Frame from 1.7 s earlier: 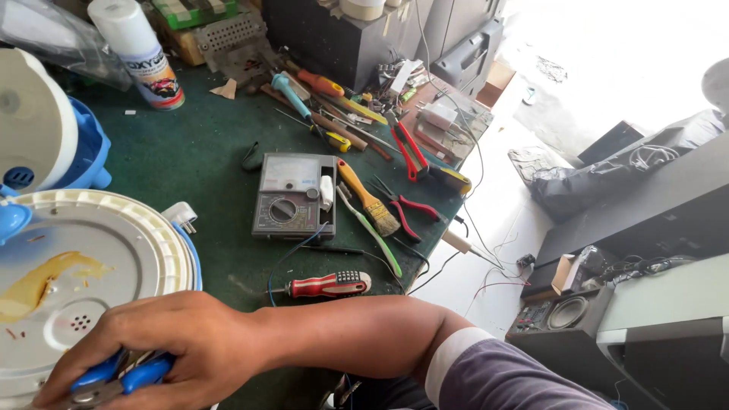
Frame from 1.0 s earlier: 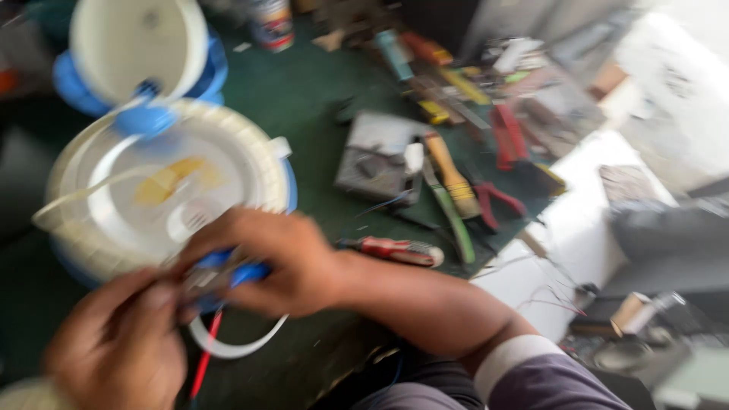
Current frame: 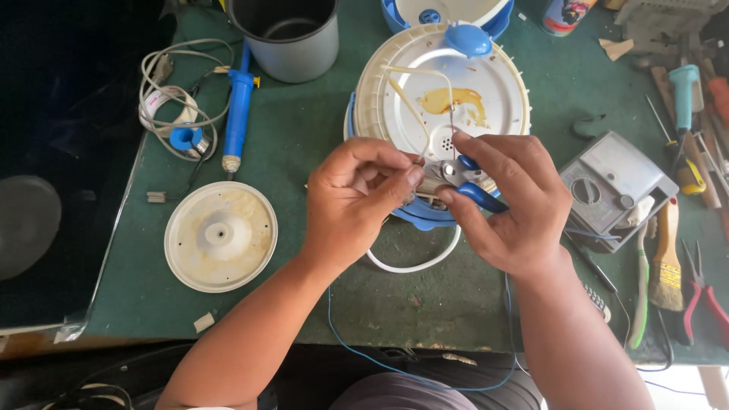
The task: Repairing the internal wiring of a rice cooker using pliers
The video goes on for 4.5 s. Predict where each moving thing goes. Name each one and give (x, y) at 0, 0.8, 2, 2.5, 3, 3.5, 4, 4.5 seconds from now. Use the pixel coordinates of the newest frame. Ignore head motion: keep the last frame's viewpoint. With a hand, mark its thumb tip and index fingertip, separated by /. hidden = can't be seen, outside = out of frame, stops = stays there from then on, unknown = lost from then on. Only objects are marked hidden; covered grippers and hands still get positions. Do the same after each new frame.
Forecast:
blue-handled cutting pliers: (462, 179) (488, 162) (527, 150) (512, 191) (527, 177) (522, 171) (528, 158) (526, 157)
cream-sleeved wire loop: (393, 77) (420, 69) (392, 97) (363, 111) (405, 95) (436, 113) (430, 139) (428, 138)
left hand: (416, 177)/(404, 165) (420, 182)/(422, 156) (411, 182)/(404, 140) (424, 187)/(420, 152) (426, 194)/(437, 176) (439, 204)/(446, 197) (441, 206)/(444, 206) (441, 209)/(443, 212)
right hand: (446, 188)/(465, 142) (471, 171)/(487, 133) (463, 156)/(502, 145) (436, 189)/(482, 175) (468, 184)/(500, 162) (458, 189)/(488, 164) (466, 184)/(488, 169) (467, 179)/(487, 168)

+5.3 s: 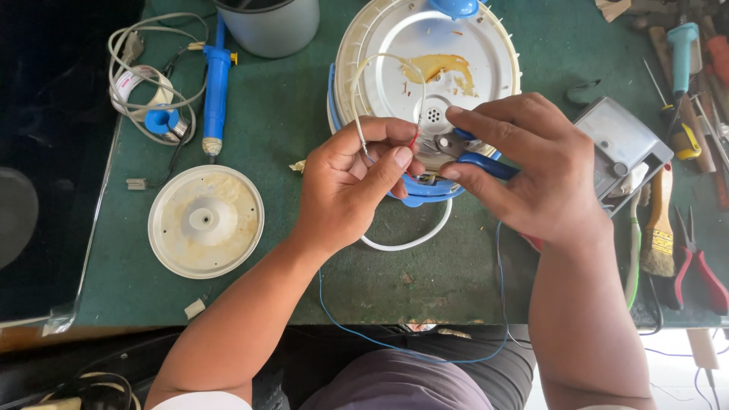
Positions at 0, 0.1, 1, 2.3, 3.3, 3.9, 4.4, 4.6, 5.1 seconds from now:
blue-handled cutting pliers: (458, 149) (455, 149) (451, 151) (452, 155) (447, 175) (452, 158) (444, 159) stops
cream-sleeved wire loop: (378, 55) (380, 56) (381, 63) (396, 57) (401, 83) (330, 60) (333, 55) stops
left hand: (405, 155)/(413, 135) (406, 155)/(414, 136) (406, 156)/(414, 137) (408, 162)/(411, 151) (408, 161)/(421, 149) (390, 147)/(393, 136) (391, 145)/(397, 141) stops
right hand: (445, 170)/(456, 114) (442, 170)/(454, 114) (437, 172)/(448, 118) (438, 174)/(449, 127) (436, 185)/(440, 149) (446, 181)/(450, 117) (435, 178)/(444, 120) stops

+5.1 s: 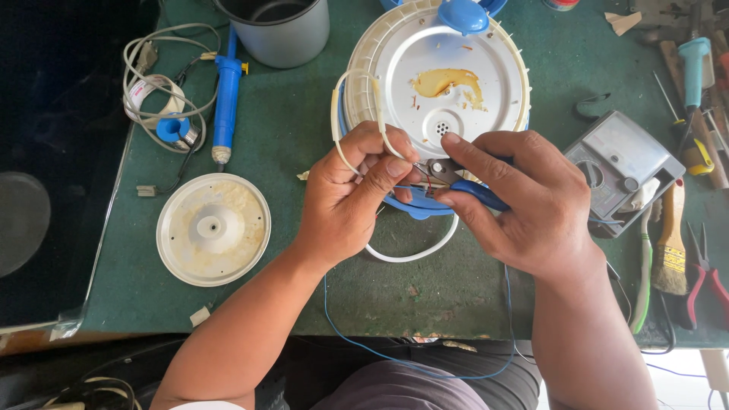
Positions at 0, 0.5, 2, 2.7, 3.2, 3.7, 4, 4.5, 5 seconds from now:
blue-handled cutting pliers: (453, 177) (451, 174) (449, 174) (443, 174) (446, 173) (443, 180) (456, 184) (486, 161) (517, 165)
cream-sleeved wire loop: (347, 72) (347, 73) (342, 70) (350, 75) (342, 75) (332, 75) (352, 71) (338, 79) (335, 87)
left hand: (402, 162)/(409, 160) (399, 161)/(409, 156) (397, 158)/(407, 156) (398, 160)/(393, 145) (394, 158)/(393, 150) (386, 161)/(387, 154) (406, 167)/(410, 160) (398, 162)/(406, 155) (399, 163)/(399, 157)
right hand: (442, 194)/(453, 141) (442, 189)/(452, 137) (440, 188)/(449, 138) (436, 193)/(452, 140) (439, 193)/(453, 140) (444, 204)/(448, 154) (456, 202)/(448, 166) (484, 168)/(489, 137) (531, 166)/(492, 181)

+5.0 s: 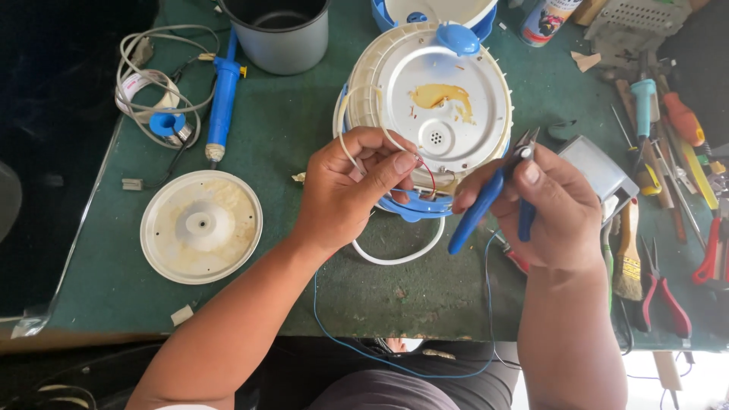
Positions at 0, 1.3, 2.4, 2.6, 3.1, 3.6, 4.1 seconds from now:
blue-handled cutting pliers: (513, 169) (451, 208) (450, 212) (451, 211) (454, 216) (452, 216) (458, 213)
cream-sleeved wire loop: (355, 88) (383, 89) (378, 99) (378, 99) (379, 101) (376, 102) (383, 96)
left hand: (409, 161)/(408, 156) (427, 184)/(428, 170) (424, 189)/(420, 184) (423, 188)/(422, 182) (423, 194)/(427, 184) (425, 187)/(422, 188) (425, 186)/(420, 183)
right hand: (525, 170)/(489, 183) (491, 224)/(449, 246) (479, 215)/(466, 254) (478, 215)/(466, 253) (479, 217)/(483, 255) (471, 215)/(454, 251) (467, 213)/(455, 232)

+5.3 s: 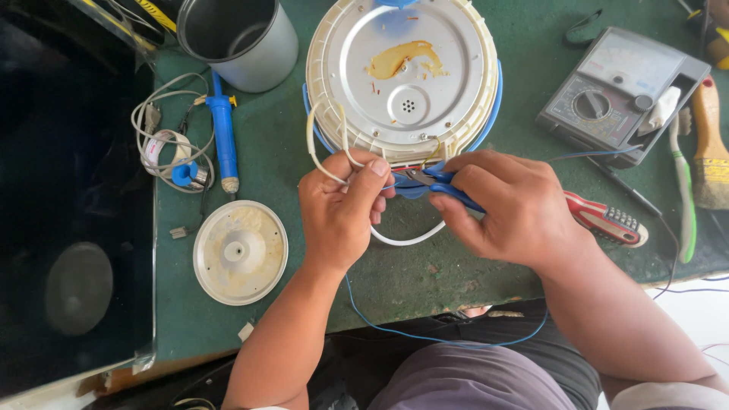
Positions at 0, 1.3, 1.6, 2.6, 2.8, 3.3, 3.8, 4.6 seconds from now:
blue-handled cutting pliers: (435, 180) (475, 169) (472, 170) (469, 171) (471, 174) (548, 174) (475, 164) (464, 163)
cream-sleeved wire loop: (321, 100) (332, 119) (336, 119) (350, 89) (337, 88) (308, 85) (302, 82) (291, 87)
left hand: (381, 161)/(389, 178) (404, 176)/(401, 179) (411, 178)/(402, 173) (396, 171)/(408, 164) (387, 169)/(401, 162) (371, 165)/(383, 159) (367, 169)/(382, 158) (362, 166)/(371, 151)
right hand: (438, 197)/(456, 196) (435, 179)/(440, 174) (439, 178)/(470, 191) (435, 185)/(444, 178) (434, 192)/(447, 177) (455, 176)/(478, 178) (451, 189)/(477, 123) (443, 179)/(466, 123)

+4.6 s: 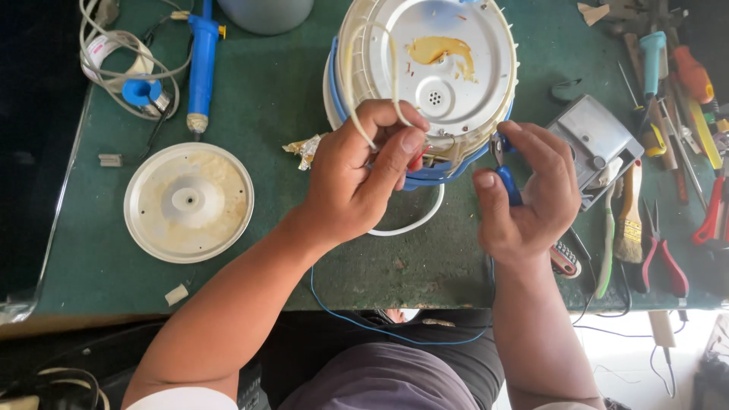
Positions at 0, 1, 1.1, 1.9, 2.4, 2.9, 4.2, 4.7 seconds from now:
blue-handled cutting pliers: (501, 162) (523, 158) (519, 158) (470, 171) (465, 169) (462, 168) stops
cream-sleeved wire loop: (368, 24) (253, 37) (291, 15) (393, 30) (399, 38) (396, 42) (411, 48) (410, 39)
left hand: (411, 134)/(422, 122) (372, 134)/(377, 122) (385, 127)/(391, 113) (424, 140)/(435, 141) (430, 144)/(444, 143) (431, 147)/(440, 143) (426, 144)/(444, 141) (438, 146)/(432, 149)
right hand: (479, 171)/(511, 125) (507, 170)/(532, 125) (503, 171)/(526, 127) (457, 185)/(483, 141) (453, 184)/(480, 142) (450, 183)/(478, 143) (446, 181)/(474, 146) (447, 183)/(474, 148)

